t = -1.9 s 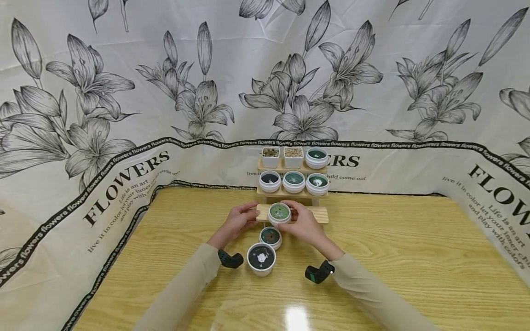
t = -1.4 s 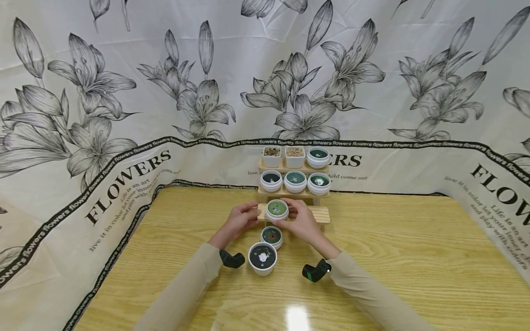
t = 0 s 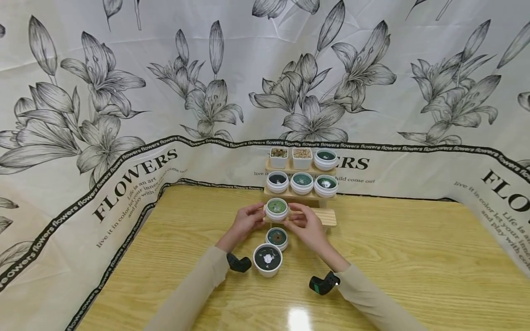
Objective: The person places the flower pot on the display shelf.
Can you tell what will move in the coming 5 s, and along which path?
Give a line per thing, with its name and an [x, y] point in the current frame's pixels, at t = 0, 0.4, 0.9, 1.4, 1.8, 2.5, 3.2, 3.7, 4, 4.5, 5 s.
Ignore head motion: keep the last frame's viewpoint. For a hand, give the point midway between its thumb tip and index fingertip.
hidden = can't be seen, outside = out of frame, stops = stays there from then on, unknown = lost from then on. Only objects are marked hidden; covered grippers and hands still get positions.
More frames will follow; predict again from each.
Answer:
large white pot with black top: [267, 259] [267, 259] [267, 259] [267, 259] [268, 260] [267, 261] [270, 261] [273, 262] [271, 263] [279, 263] [298, 255]
right hand: [295, 213] [294, 227] [291, 244] [285, 258] [282, 259] [277, 259] [279, 260] [284, 262] [278, 262] [285, 262] [304, 253]

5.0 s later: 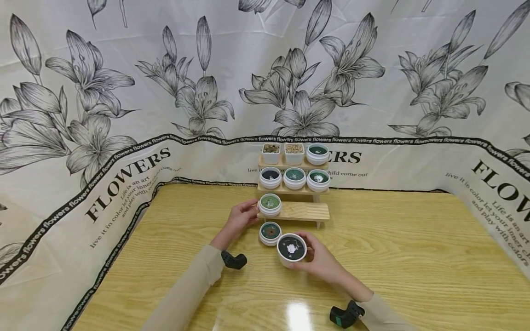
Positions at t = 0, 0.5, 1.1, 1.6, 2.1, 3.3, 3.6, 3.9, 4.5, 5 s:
large white pot with black top: [291, 249] [309, 238] [312, 222] [305, 209] [300, 205] [295, 202] stops
right hand: [297, 248] [314, 237] [318, 221] [312, 208] [308, 205] [309, 205] [309, 206] [311, 208] [305, 225] [293, 234]

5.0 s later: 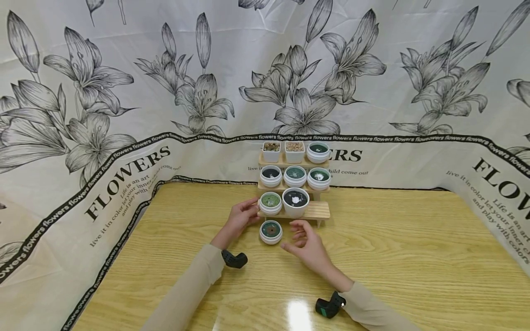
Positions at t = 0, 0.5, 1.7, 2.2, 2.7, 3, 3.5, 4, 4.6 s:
round white pot with teal and brown top: [271, 232] [271, 232] [269, 235] [271, 239] [283, 240] [291, 239] [305, 238] [321, 227] [324, 215]
right hand: [294, 232] [285, 231] [275, 234] [278, 239] [289, 239] [298, 238] [311, 236] [328, 227] [331, 214]

